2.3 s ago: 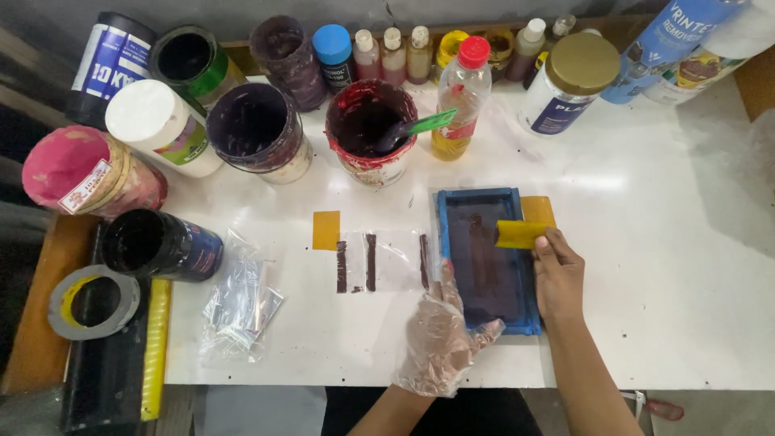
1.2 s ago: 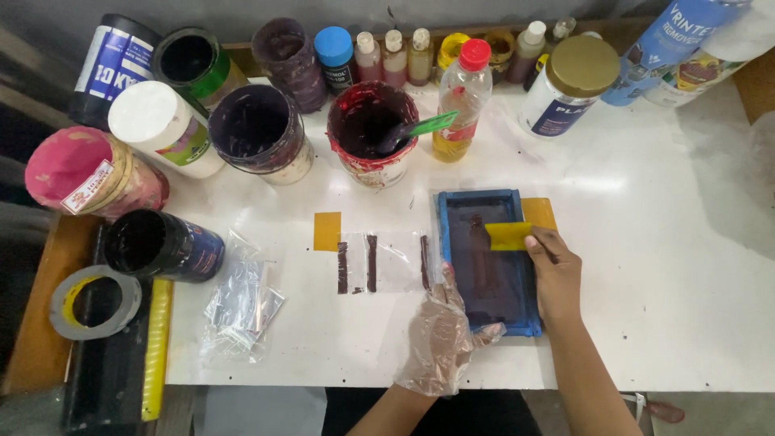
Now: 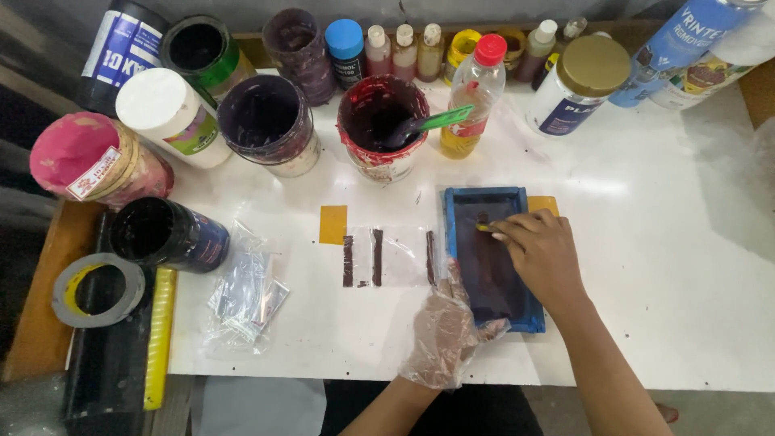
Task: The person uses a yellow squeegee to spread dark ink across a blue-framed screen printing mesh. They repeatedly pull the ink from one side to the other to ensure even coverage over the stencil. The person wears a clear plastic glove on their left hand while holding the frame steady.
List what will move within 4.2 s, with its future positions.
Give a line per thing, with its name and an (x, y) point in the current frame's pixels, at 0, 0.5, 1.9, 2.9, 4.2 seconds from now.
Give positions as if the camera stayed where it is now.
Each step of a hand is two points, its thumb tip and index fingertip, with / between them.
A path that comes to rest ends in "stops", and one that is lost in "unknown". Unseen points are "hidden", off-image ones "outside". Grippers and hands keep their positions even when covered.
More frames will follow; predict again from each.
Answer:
yellow squeegee: (490, 228) (488, 229) (483, 231) (482, 238) (485, 263)
right hand: (508, 237)/(496, 225) (502, 236)/(492, 227) (495, 237)/(487, 229) (495, 244)/(485, 236) (500, 274)/(490, 261)

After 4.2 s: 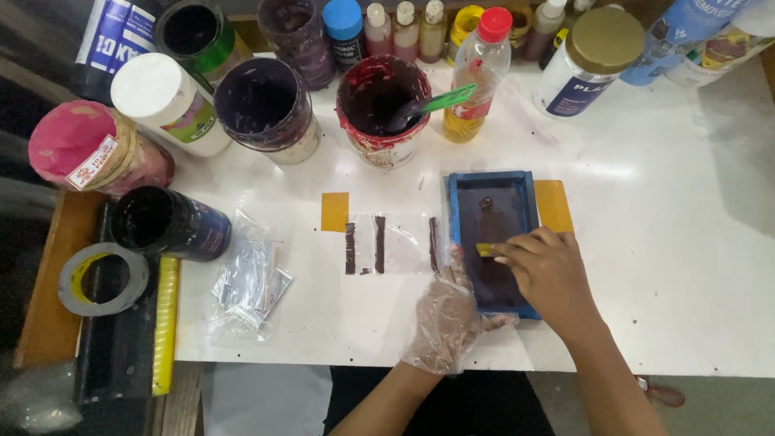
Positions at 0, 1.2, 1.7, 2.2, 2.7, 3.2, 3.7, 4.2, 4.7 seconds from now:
yellow squeegee: (490, 249) (498, 234) (490, 225) (490, 249) (491, 261) (494, 274) (495, 273) (518, 245) (533, 216)
right hand: (506, 260)/(496, 247) (516, 244)/(511, 231) (493, 233)/(497, 229) (500, 259)/(498, 248) (512, 270)/(500, 261) (515, 282)/(503, 269) (513, 279)/(505, 271) (539, 257)/(542, 239) (550, 219)/(555, 209)

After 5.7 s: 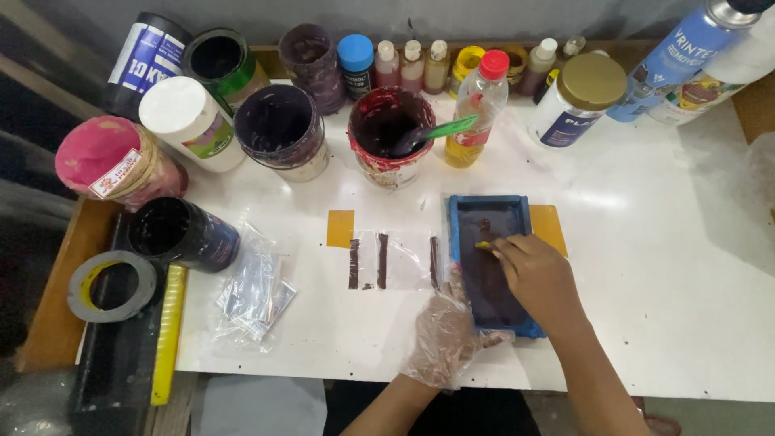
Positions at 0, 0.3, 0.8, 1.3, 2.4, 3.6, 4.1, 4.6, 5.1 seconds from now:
yellow squeegee: (487, 246) (487, 261) (502, 276) (549, 249) (573, 247) (606, 260) (596, 259) (528, 272) (535, 270)
left hand: (511, 333)/(451, 263) (510, 335)/(450, 263) (508, 336)/(448, 263) (474, 292)/(441, 259) (453, 291)/(444, 261) (462, 282)/(444, 250) (463, 282)/(446, 248) (463, 285)/(448, 252) (461, 289)/(446, 253)
right hand: (500, 254)/(496, 244) (501, 267)/(496, 256) (518, 282)/(515, 264) (566, 250)/(565, 243) (590, 251)/(574, 238) (620, 263)/(607, 258) (616, 265)/(602, 258) (537, 280)/(551, 268) (533, 290)/(563, 258)

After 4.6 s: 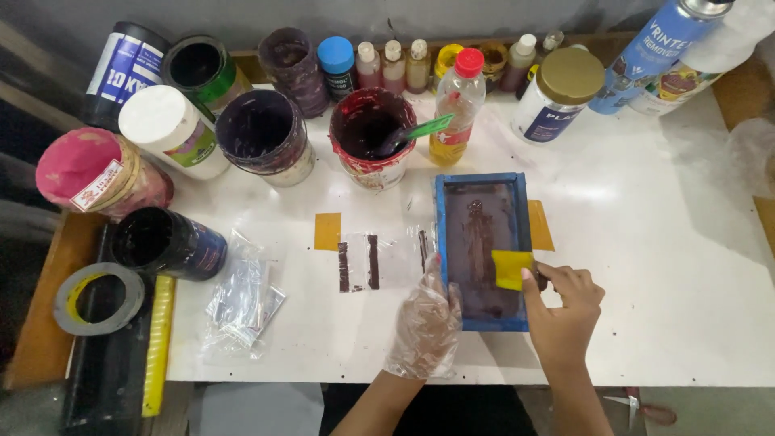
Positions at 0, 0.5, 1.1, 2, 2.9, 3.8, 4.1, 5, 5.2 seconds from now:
yellow squeegee: (513, 269) (520, 266) (529, 265) (566, 255) (651, 271) (651, 273) (650, 271) stops
blue screen printing frame: (484, 252) (482, 256) (492, 255) (529, 241) (625, 233) (625, 236) (623, 234) stops
clear plastic sheet with ink stripes: (392, 260) (392, 260) (392, 260) (411, 257) (407, 258) (414, 256) (413, 257) (431, 250) (431, 253)
left hand: (450, 284)/(434, 252) (448, 288)/(432, 252) (459, 286)/(445, 261) (432, 310)/(402, 276) (494, 296)/(529, 271) (480, 268)/(479, 264) (461, 261)/(491, 233) (527, 277)/(527, 278) (516, 291)/(523, 288)
right hand: (522, 276)/(536, 264) (518, 286)/(547, 253) (533, 303)/(543, 284) (568, 297)/(563, 284) (624, 312)/(629, 292) stops

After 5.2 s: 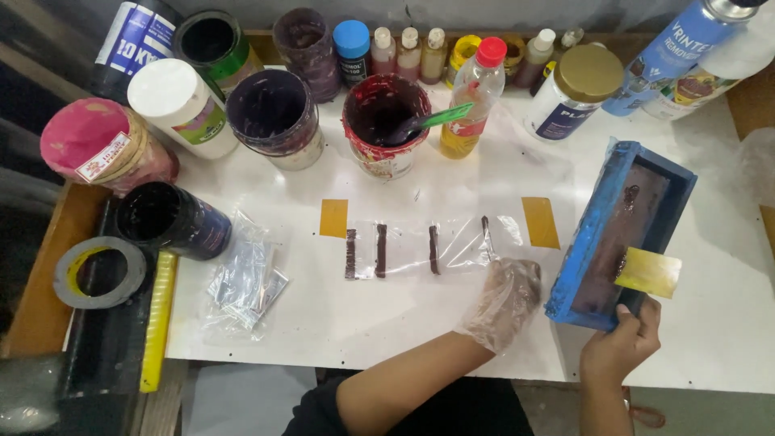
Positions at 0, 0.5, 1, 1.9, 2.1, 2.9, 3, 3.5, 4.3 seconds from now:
yellow squeegee: (649, 272) (649, 273) (651, 274) (653, 275) (651, 274) (647, 275) (641, 272) (555, 263) (528, 265)
blue screen printing frame: (622, 235) (623, 236) (625, 236) (625, 238) (623, 237) (618, 240) (610, 239) (519, 248) (494, 255)
left hand: (516, 290)/(523, 287) (529, 311)/(529, 309) (531, 284)/(529, 302) (513, 263)/(514, 271) (522, 297)/(514, 293) (436, 280)/(452, 294) (469, 291)/(479, 288) (485, 328)/(453, 271) (475, 325)/(451, 278)
right hand: (621, 311)/(629, 291) (622, 310)/(630, 289) (619, 315)/(632, 287) (624, 312)/(633, 290) (622, 312)/(631, 292) (632, 305)/(633, 289) (622, 306)/(626, 290) (555, 300)/(557, 285) (535, 299)/(544, 284)

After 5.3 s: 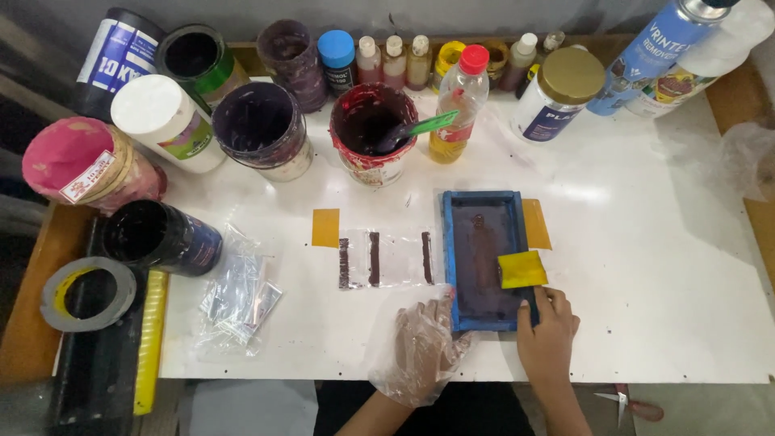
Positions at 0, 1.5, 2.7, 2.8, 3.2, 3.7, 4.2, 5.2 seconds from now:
yellow squeegee: (522, 269) (482, 235) (488, 275) (488, 282) (497, 246) (486, 274) (497, 257) (477, 245)
right hand: (524, 301)/(538, 286) (494, 241)/(487, 229) (501, 298)/(489, 279) (502, 302)/(490, 284) (510, 257)/(509, 242) (493, 315)/(483, 284) (516, 275)/(510, 256) (495, 255)/(482, 245)

